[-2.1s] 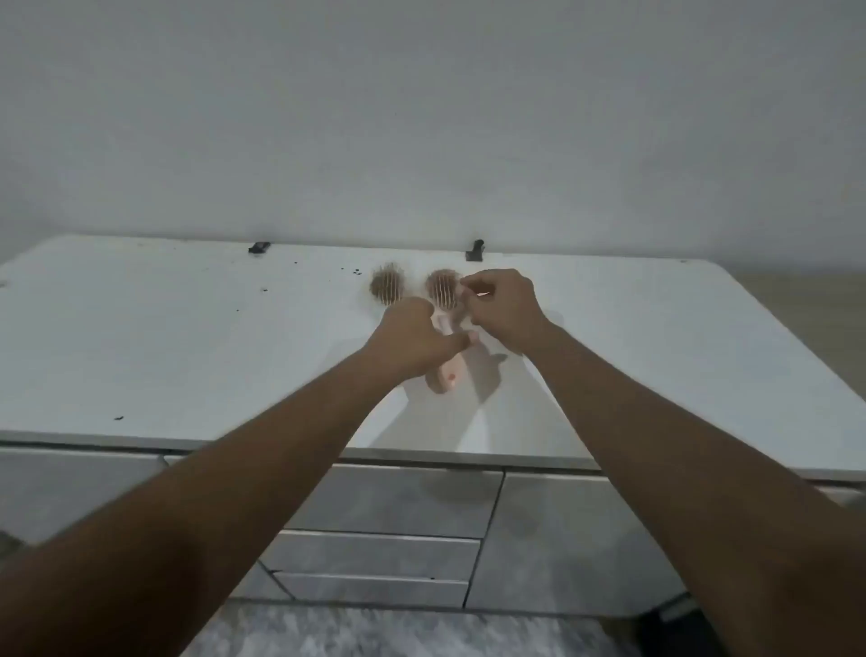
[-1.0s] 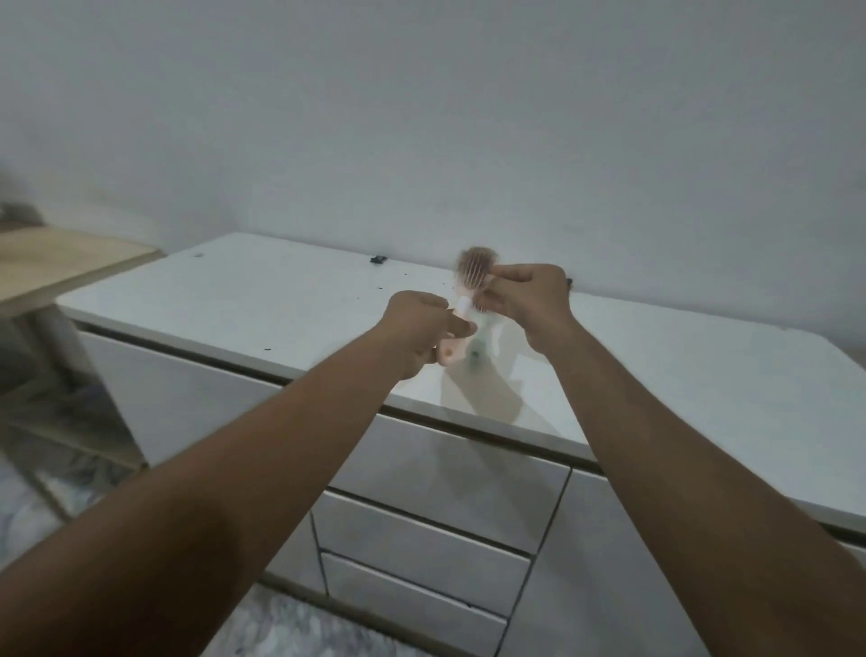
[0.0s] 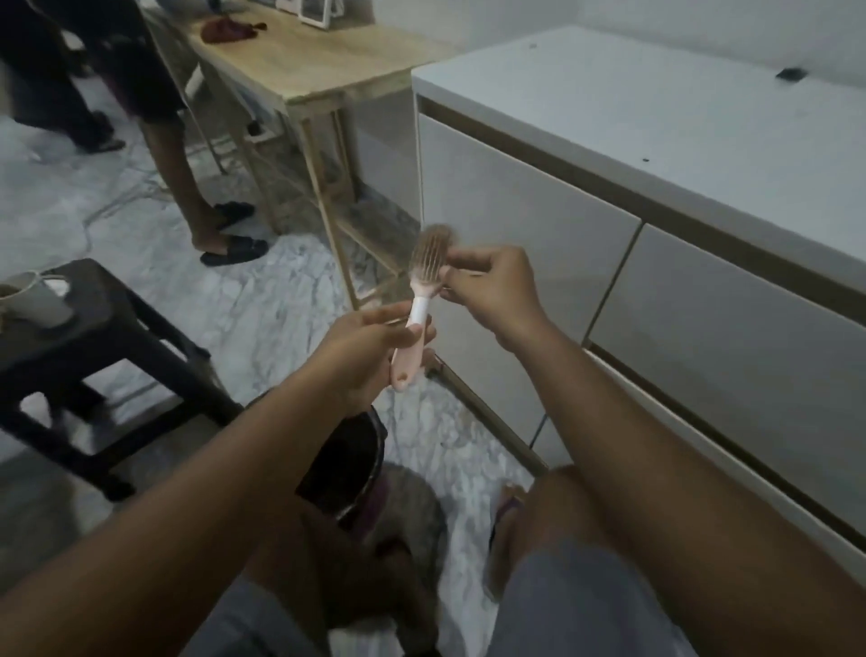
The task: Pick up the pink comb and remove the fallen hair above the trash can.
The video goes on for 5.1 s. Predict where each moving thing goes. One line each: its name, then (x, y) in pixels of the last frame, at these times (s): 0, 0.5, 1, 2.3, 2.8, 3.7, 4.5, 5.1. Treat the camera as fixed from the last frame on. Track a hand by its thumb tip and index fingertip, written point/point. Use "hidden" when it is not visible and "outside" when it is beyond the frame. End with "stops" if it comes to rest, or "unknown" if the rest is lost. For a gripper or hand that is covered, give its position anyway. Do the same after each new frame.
pink hairbrush: (421, 303) (328, 403) (274, 441) (250, 453) (228, 456) (204, 444) (256, 451) (246, 450)
left hand: (418, 335)/(421, 313) (326, 437)/(332, 408) (274, 454)/(282, 439) (248, 469)/(257, 458) (229, 470)/(241, 457) (209, 459)/(221, 447) (255, 470)/(260, 453) (247, 467)/(252, 452)
right hand: (440, 273)/(448, 258) (339, 373)/(354, 357) (285, 413)/(286, 414) (250, 387)/(249, 385) (326, 457)/(323, 426) (314, 443)/(309, 448) (260, 388)/(261, 389) (299, 431)/(299, 413)

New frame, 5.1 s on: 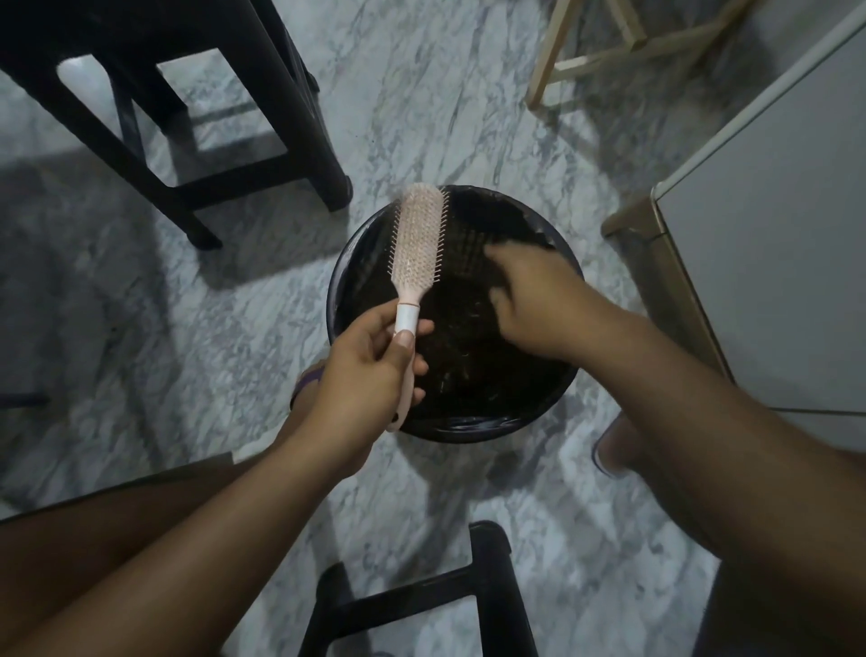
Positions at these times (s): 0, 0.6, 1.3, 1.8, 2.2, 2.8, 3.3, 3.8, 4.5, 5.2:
pink hairbrush: (409, 301) (438, 317) (438, 322) (460, 333) (426, 309) (426, 299) (432, 306) (419, 294) (419, 293) (414, 288)
left hand: (407, 332)/(415, 305) (427, 355)/(445, 318) (431, 357)/(443, 316) (446, 372)/(460, 330) (424, 345)/(435, 319) (421, 335)/(430, 305) (426, 345)/(437, 309) (418, 332)/(427, 302) (417, 329)/(426, 302) (412, 324)/(416, 290)
right hand: (491, 295)/(489, 259) (464, 218)/(463, 220) (442, 220)/(491, 159) (472, 206)/(471, 201) (498, 157)/(494, 148) (456, 238)/(489, 180) (458, 233)/(482, 273) (494, 290)/(498, 283) (472, 209)/(483, 252) (469, 242)/(482, 214)

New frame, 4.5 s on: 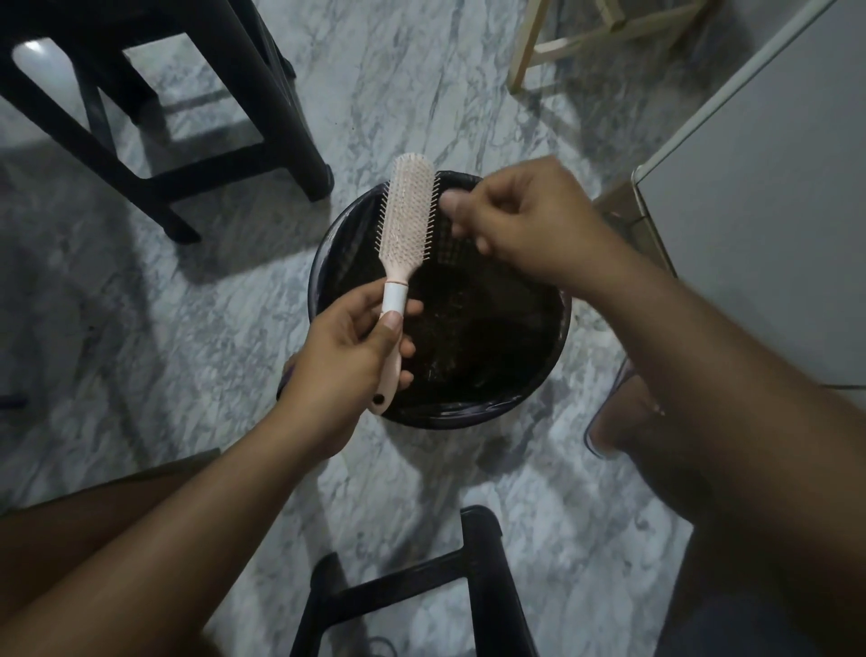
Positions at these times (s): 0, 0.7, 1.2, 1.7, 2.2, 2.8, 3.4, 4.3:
pink hairbrush: (398, 279) (393, 274) (405, 292) (403, 286) (408, 282) (409, 281) (393, 290) (411, 293)
left hand: (397, 315)/(406, 288) (391, 310)/(395, 277) (396, 333)/(404, 287) (399, 326)/(407, 292) (404, 322)/(410, 288) (406, 323)/(414, 286) (392, 323)/(400, 296) (403, 338)/(411, 294)
right hand: (447, 192)/(460, 236) (446, 226)/(461, 198) (419, 243)/(423, 231) (489, 108)/(484, 132) (433, 217)/(455, 184) (454, 144)/(498, 218) (567, 74)/(541, 146) (426, 230)/(434, 202)

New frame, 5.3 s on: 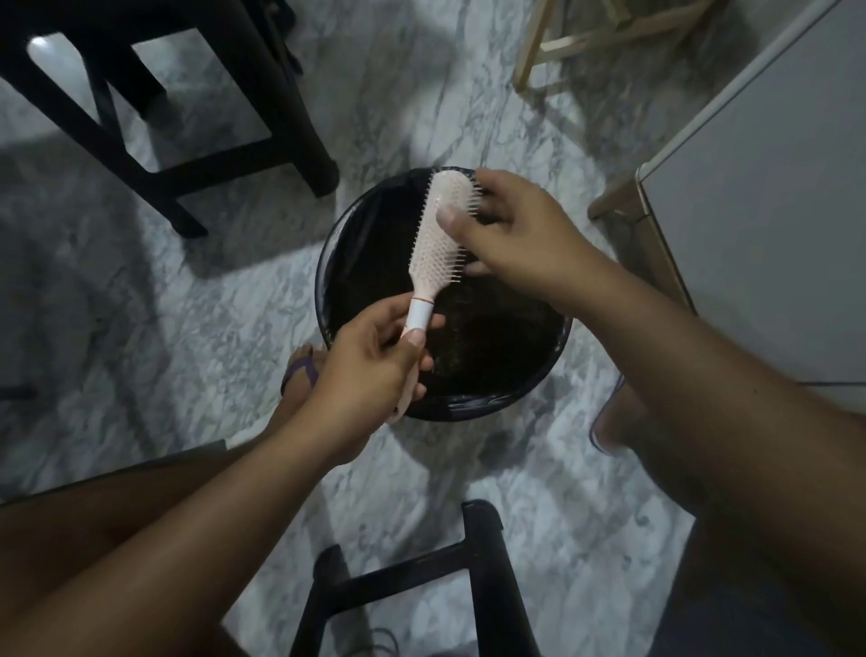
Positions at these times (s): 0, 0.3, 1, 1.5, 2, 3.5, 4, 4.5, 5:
pink hairbrush: (424, 294) (427, 305) (419, 308) (422, 299) (429, 314) (410, 276) (416, 281) (431, 292) (412, 318)
left hand: (418, 333)/(427, 300) (420, 343)/(433, 307) (418, 346)/(428, 314) (419, 338)/(427, 305) (426, 353)/(438, 322) (408, 318)/(420, 290) (412, 321)/(424, 294) (426, 337)/(434, 302) (417, 356)/(426, 334)
right hand: (435, 220)/(443, 203) (449, 220)/(484, 212) (528, 133)/(518, 147) (447, 230)/(451, 216) (453, 226)/(456, 231) (537, 145)/(519, 165) (442, 187)/(487, 247) (452, 212)/(466, 165) (491, 159)/(486, 163)

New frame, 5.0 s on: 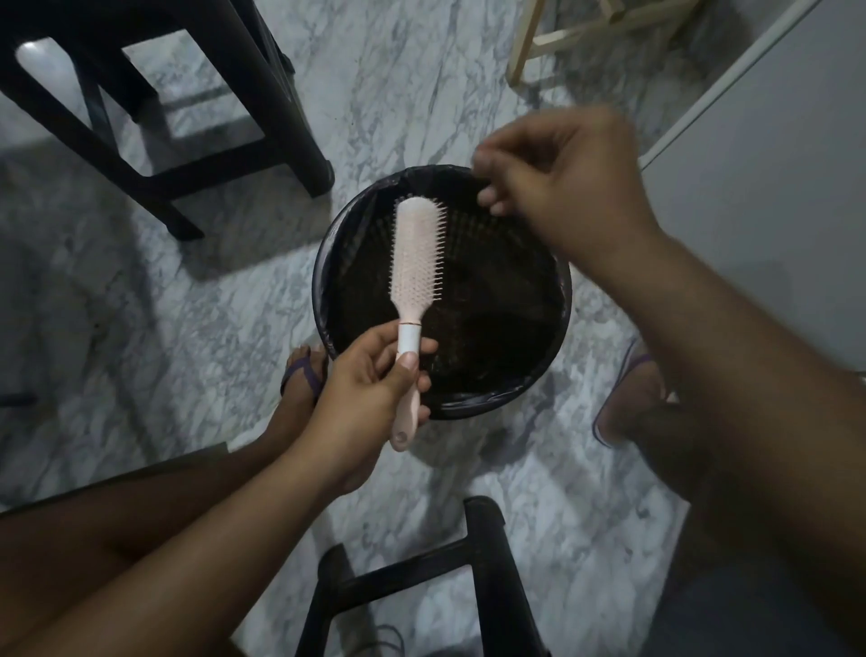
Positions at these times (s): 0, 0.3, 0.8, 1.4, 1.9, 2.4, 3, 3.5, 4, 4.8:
pink hairbrush: (410, 318) (416, 314) (420, 320) (426, 318) (426, 323) (432, 326) (431, 314) (431, 310) (418, 306) (425, 310)
left hand: (416, 356)/(424, 333) (416, 353)/(426, 329) (414, 356)/(425, 322) (426, 353)/(437, 319) (426, 358)/(436, 325) (427, 367)/(436, 322) (429, 356)/(442, 320) (430, 349)/(445, 319) (417, 342)/(431, 315) (421, 345)/(434, 314)
right hand: (485, 158)/(480, 162) (450, 191)/(466, 197) (436, 238)/(448, 229) (450, 227)/(457, 218) (454, 212)/(459, 219) (464, 230)/(466, 218) (466, 202)/(474, 208) (516, 149)/(501, 187) (432, 232)/(437, 239) (432, 254)/(439, 252)

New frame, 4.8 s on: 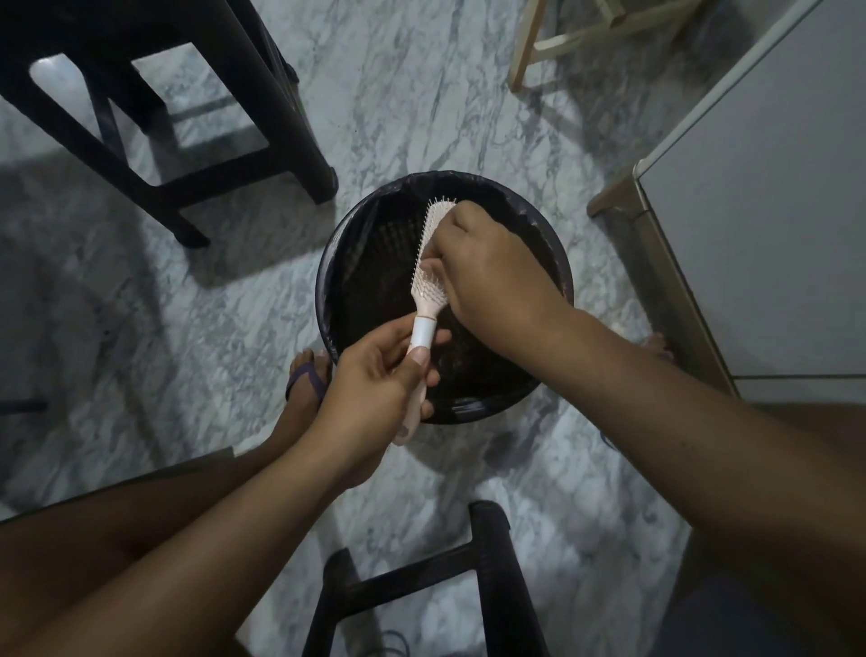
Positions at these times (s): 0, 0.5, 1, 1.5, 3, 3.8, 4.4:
pink hairbrush: (426, 316) (416, 312) (431, 307) (435, 322) (430, 315) (429, 312) (431, 343)
left hand: (423, 351)/(435, 319) (415, 350)/(424, 313) (430, 345)/(441, 314) (432, 362)/(445, 329) (427, 357)/(439, 323) (429, 346)/(445, 320) (430, 384)/(441, 354)
right hand: (433, 260)/(440, 258) (438, 276)/(438, 259) (478, 200)/(487, 184) (534, 131)/(533, 153) (472, 193)/(461, 207) (462, 209)/(468, 195) (437, 249)/(471, 208)

